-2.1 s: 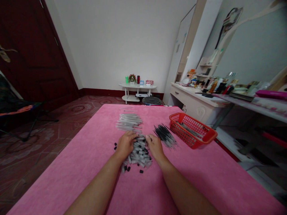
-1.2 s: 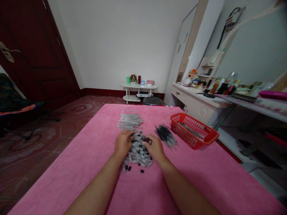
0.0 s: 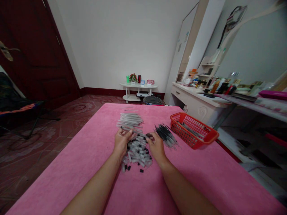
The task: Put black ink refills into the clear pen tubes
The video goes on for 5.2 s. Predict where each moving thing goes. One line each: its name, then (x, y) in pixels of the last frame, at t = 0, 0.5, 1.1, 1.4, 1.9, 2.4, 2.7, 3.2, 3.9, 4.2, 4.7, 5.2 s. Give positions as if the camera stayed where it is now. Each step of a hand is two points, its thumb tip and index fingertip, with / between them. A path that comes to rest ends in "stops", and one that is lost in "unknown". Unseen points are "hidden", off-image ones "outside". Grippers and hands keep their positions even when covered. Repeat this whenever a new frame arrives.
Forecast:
clear pen tube: (130, 131) (132, 132) (137, 135) (138, 136) (161, 118) (181, 123) hidden hidden hidden hidden hidden hidden
clear pen tube: hidden hidden hidden hidden hidden hidden hidden hidden (133, 132) (134, 133) (139, 135) (118, 126)
black ink refill: hidden hidden hidden hidden hidden hidden hidden (156, 135) (150, 135) (150, 135) (146, 136) hidden
left hand: (133, 130)/(129, 129) (134, 131)/(130, 129) (137, 134)/(130, 134) (138, 136)/(131, 134) (134, 131)/(133, 128) (130, 134)/(133, 128) (127, 132)/(129, 128) (127, 135)/(128, 132) (129, 134)/(131, 133) (129, 135)/(132, 133) (133, 136)/(138, 135) (120, 128)/(120, 124)
right hand: (148, 139)/(146, 137) (148, 139)/(146, 137) (150, 139)/(147, 137) (150, 141)/(147, 140) (166, 126)/(166, 125) (177, 124)/(177, 122) (163, 133)/(161, 131) (160, 140)/(161, 138) (154, 137)/(151, 135) (155, 137)/(152, 135) (149, 137)/(147, 135) (150, 142)/(147, 139)

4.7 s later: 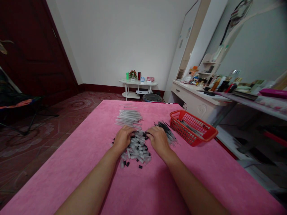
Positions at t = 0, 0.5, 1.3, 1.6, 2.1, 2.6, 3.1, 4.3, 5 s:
clear pen tube: (138, 131) (117, 122) (134, 128) (137, 130) (138, 130) (138, 130) (138, 130) stops
left hand: (132, 133)/(137, 132) (119, 124)/(119, 120) (130, 131)/(134, 128) (131, 132)/(136, 130) (133, 133)/(137, 131) stops

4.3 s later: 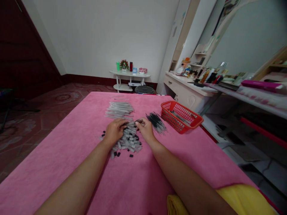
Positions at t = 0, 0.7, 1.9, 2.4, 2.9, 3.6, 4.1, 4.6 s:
clear pen tube: (130, 122) (131, 122) (132, 122) (106, 113) (103, 116) (105, 116) (116, 118) (121, 119)
left hand: (126, 126)/(129, 123) (125, 125)/(130, 122) (126, 126)/(130, 124) (108, 115)/(107, 112) (107, 113)/(105, 114) (109, 114)/(109, 115) (119, 116)/(117, 116) (122, 117)/(119, 117)
right hand: (136, 123)/(137, 124) (137, 122)/(137, 125) (137, 122)/(139, 130) (131, 140)/(131, 137) (135, 134)/(132, 136) (138, 136)/(136, 137) (139, 120)/(140, 120) (136, 122)/(139, 120)

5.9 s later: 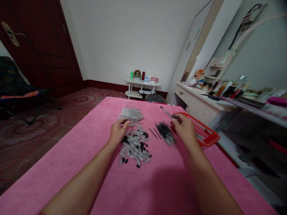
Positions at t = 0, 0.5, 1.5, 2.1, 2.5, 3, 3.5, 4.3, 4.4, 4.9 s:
clear pen tube: hidden hidden (132, 126) (135, 129) (125, 123) (114, 121) (124, 123) (127, 126) (128, 126) (132, 128)
black ink refill: (153, 133) (153, 133) (148, 133) (146, 133) hidden hidden hidden hidden hidden hidden
left hand: (129, 122)/(130, 121) (126, 128)/(129, 125) (127, 129)/(131, 127) (132, 132)/(136, 131) (125, 125)/(128, 122) (117, 121)/(118, 119) (126, 124)/(126, 121) (129, 126)/(131, 123) (129, 127)/(131, 123) (132, 129)/(136, 127)
right hand: (172, 120)/(171, 119) (172, 124)/(170, 123) (153, 135)/(152, 135) (153, 136)/(150, 136) (149, 129)/(150, 124) (125, 161)/(120, 153) (140, 139)/(136, 133) (152, 148)/(150, 147) (152, 152)/(150, 151) (147, 138)/(147, 137)

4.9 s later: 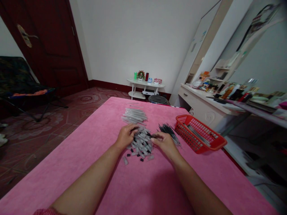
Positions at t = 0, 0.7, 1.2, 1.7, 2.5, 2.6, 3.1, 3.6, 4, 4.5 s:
clear pen tube: (136, 128) (138, 128) (141, 132) (143, 132) (146, 133) stops
left hand: (137, 130)/(140, 128) (137, 131)/(141, 129) (140, 135)/(145, 132) (141, 135)/(145, 133) (142, 136)/(146, 134) stops
right hand: (152, 140)/(152, 139) (155, 136)/(155, 134) (155, 135)/(152, 136) (153, 138)/(151, 134) (153, 139)/(152, 136) (153, 139)/(152, 136) (152, 138)/(151, 136) (154, 135)/(152, 140) stops

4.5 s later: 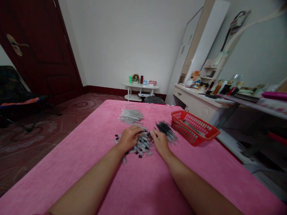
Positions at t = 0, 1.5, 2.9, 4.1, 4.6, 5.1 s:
clear pen tube: (143, 131) (143, 131) (130, 123) (138, 127) (176, 115) hidden
left hand: (141, 134)/(145, 132) (140, 134)/(144, 132) (131, 120)/(129, 121) (138, 125)/(135, 124) (134, 124)/(135, 120) (125, 128)/(129, 123)
right hand: (150, 132)/(150, 137) (149, 134)/(149, 136) (153, 128)/(153, 127) (150, 131)/(151, 133) (175, 117)/(175, 118) (171, 123)/(170, 123)

